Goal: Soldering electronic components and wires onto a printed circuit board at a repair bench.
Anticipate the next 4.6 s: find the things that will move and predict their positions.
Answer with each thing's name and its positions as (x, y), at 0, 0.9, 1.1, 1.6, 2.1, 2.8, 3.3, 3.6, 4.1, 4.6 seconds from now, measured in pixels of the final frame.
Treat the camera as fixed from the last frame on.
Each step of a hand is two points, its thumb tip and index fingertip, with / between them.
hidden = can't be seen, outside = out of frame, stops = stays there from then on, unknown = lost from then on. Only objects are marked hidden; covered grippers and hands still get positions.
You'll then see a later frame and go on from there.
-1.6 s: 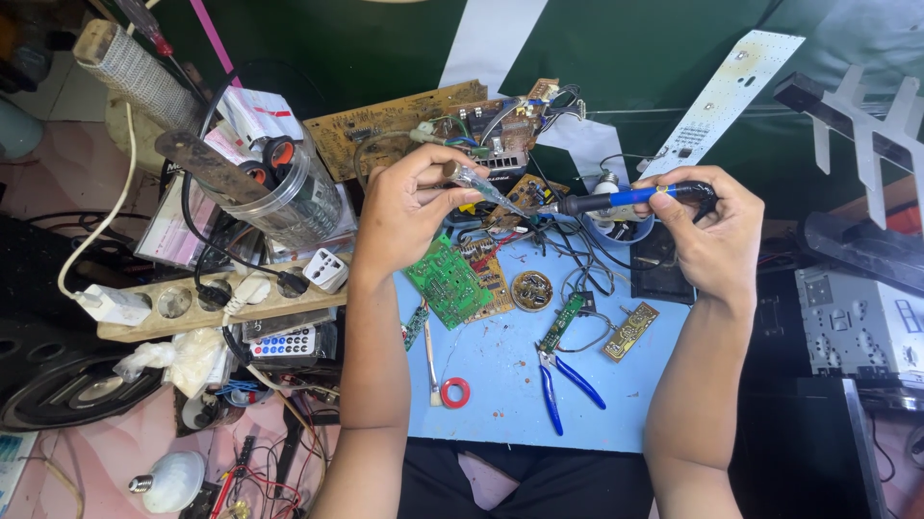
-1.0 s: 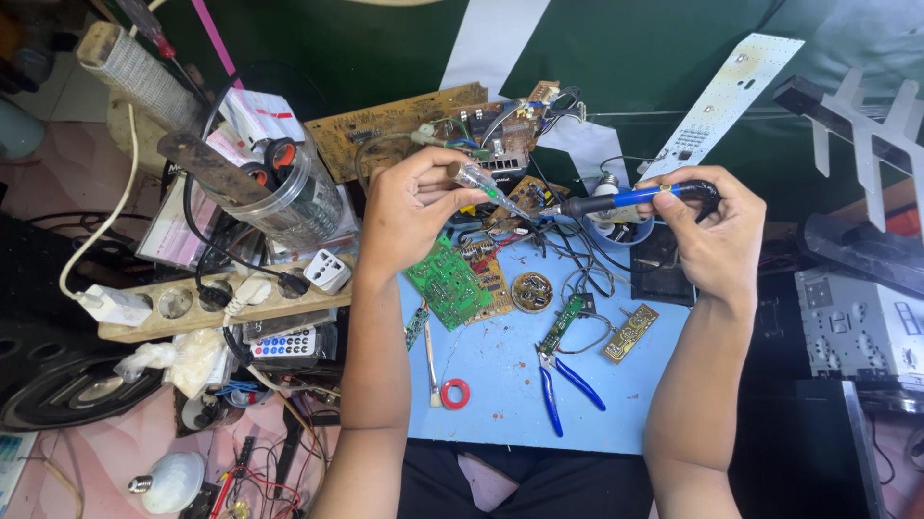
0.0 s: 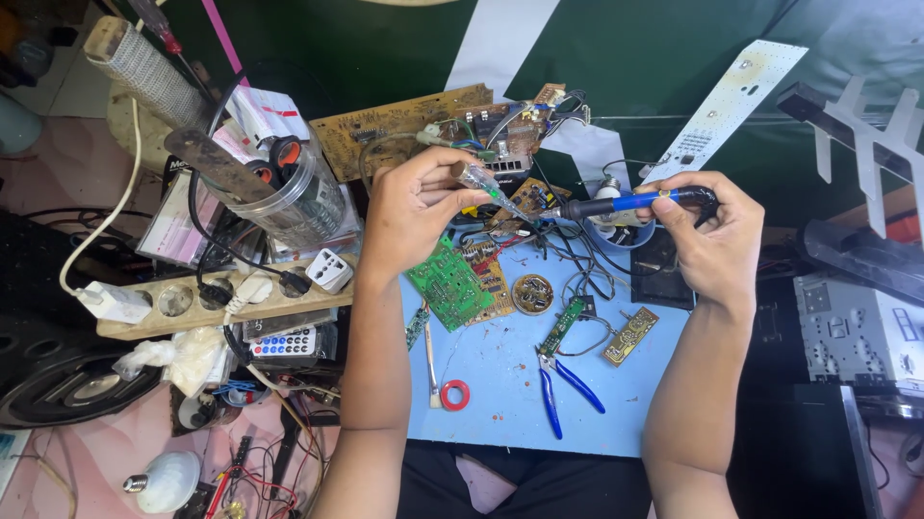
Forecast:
left hand: (488, 198)/(479, 165) (490, 198)/(481, 164) (489, 196)/(479, 165) (490, 196)/(481, 165) (488, 197)/(479, 166) (486, 198)/(480, 170) (494, 196)/(472, 171) (503, 187)/(479, 175) (497, 178)/(469, 172) (494, 175)/(466, 170)

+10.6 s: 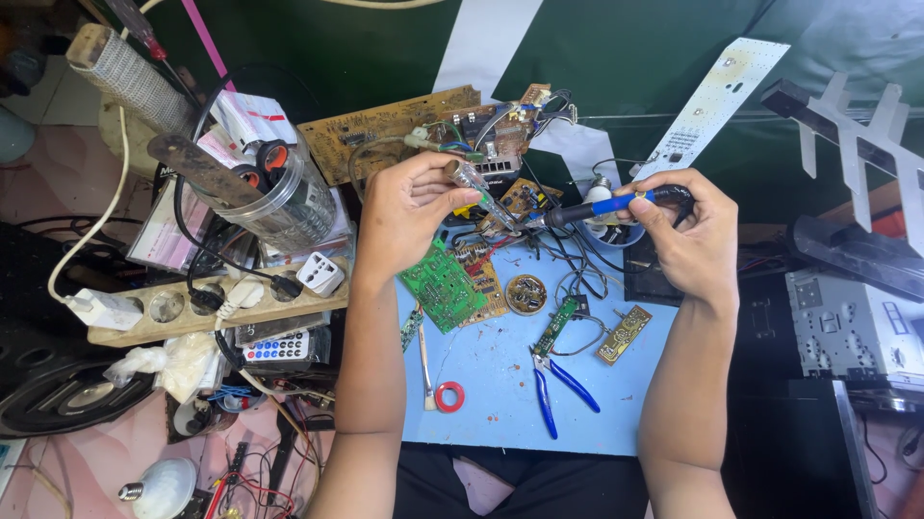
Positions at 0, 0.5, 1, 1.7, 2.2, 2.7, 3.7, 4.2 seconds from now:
blue and black soldering iron: (606, 206) (609, 201) (599, 212) (591, 206) (622, 194) (621, 200) (610, 204) (607, 206)
clear voltage tester screwdriver: (484, 198) (488, 247) (488, 305) (496, 308) stops
black power plug: (286, 288) (286, 288) (286, 288) (286, 288) (276, 285) (275, 285) (274, 285) (231, 293)
left hand: (474, 195)/(467, 165) (489, 265)/(487, 228) (499, 298)/(489, 267) (285, 297)/(250, 271) (285, 284)/(264, 280) (271, 282)/(271, 288) (281, 285)/(265, 293) (267, 279)/(242, 276)
right hand: (630, 195)/(637, 184) (637, 189)/(643, 179) (623, 199)/(629, 191) (616, 196)/(625, 189) (651, 179)/(684, 142) (645, 193)/(682, 155) (634, 193)/(671, 156) (632, 195)/(667, 158)

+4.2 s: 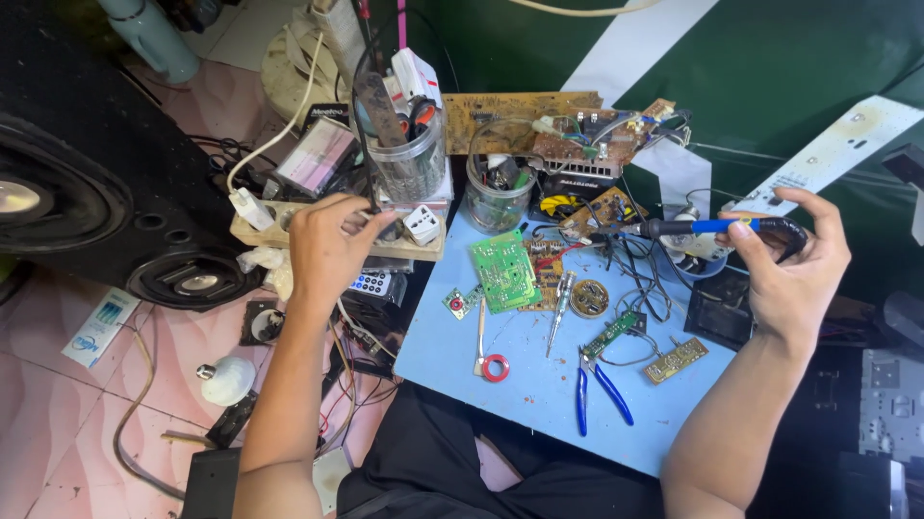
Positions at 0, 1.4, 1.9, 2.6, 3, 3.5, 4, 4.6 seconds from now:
black power plug: (364, 221) (388, 227) (385, 228) (388, 228) stops
left hand: (394, 217)/(374, 209) (409, 227)/(378, 224) (401, 227)/(376, 228) (405, 236)/(379, 230) (394, 227)/(381, 225) (399, 235)/(374, 211) (578, 293)/(567, 287) (560, 288)/(561, 288)
right hand: (732, 220)/(775, 194) (729, 219)/(768, 193) (725, 218)/(767, 192) (725, 218)/(767, 195) (723, 216)/(765, 193) (727, 212)/(768, 189) (734, 219)/(763, 209) (747, 226)/(775, 215)

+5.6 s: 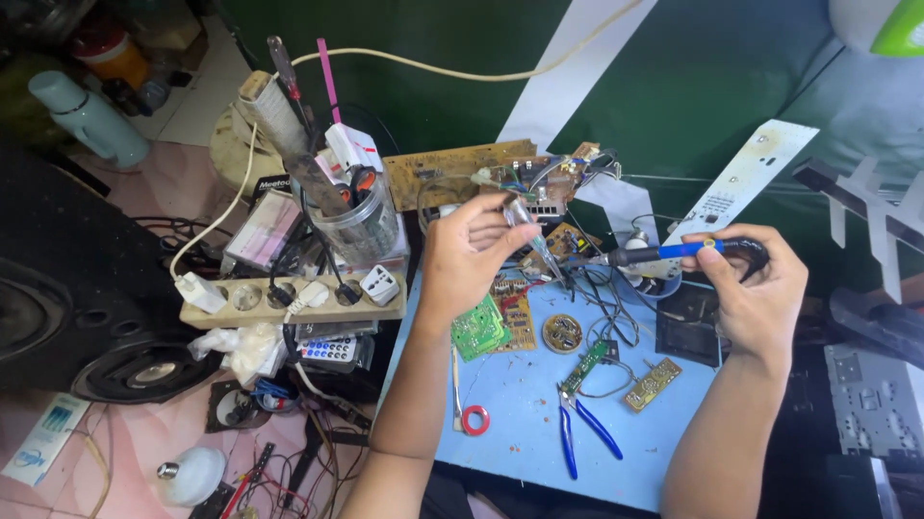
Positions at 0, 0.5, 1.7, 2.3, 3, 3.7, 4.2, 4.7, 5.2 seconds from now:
blue and black soldering iron: (673, 251) (648, 255) (647, 260) (644, 263) (663, 253) (776, 418) (746, 377) (736, 352) (727, 336)
clear voltage tester screwdriver: (533, 235) (536, 240) (527, 241) (527, 241) (520, 268) (529, 272) (519, 258) (527, 258) (532, 262)
left hand: (536, 233)/(524, 202) (537, 238)/(518, 199) (523, 231)/(526, 209) (524, 235)/(524, 209) (524, 267)/(531, 236) (537, 274)/(537, 243) (526, 260)/(525, 228) (532, 268)/(538, 249) (526, 269)/(538, 250)
right hand: (698, 245)/(715, 238) (673, 250)/(688, 244) (675, 255)/(689, 245) (671, 255)/(684, 245) (693, 251)/(714, 247) (806, 441)/(821, 471) (762, 392)/(784, 407) (748, 363)/(771, 372) (734, 343)/(749, 351)

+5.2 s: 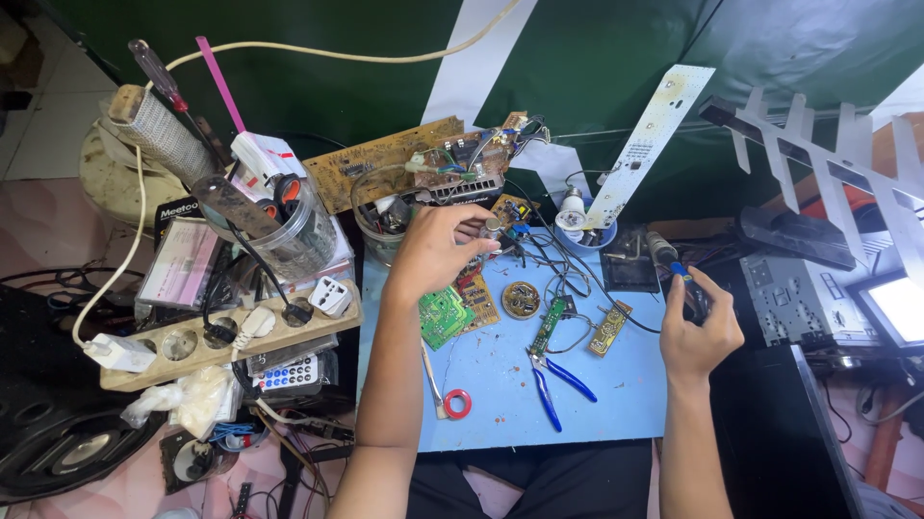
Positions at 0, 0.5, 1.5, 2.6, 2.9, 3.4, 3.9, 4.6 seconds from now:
clear voltage tester screwdriver: (491, 238) (490, 239) (487, 240) (489, 240) (489, 241) (499, 248) (521, 243) (415, 212)
left hand: (486, 247)/(494, 225) (489, 245)/(494, 226) (485, 237)/(489, 211) (489, 239)/(493, 208) (489, 240)/(493, 213) (496, 251)/(508, 231) (518, 244)/(520, 221) (417, 220)/(409, 199)
right hand: (683, 274)/(697, 278) (674, 271)/(685, 275) (677, 265)/(686, 267) (668, 271)/(689, 264) (672, 271)/(689, 267) (627, 281)/(641, 281) (520, 259)/(529, 218) (413, 233)/(415, 199)

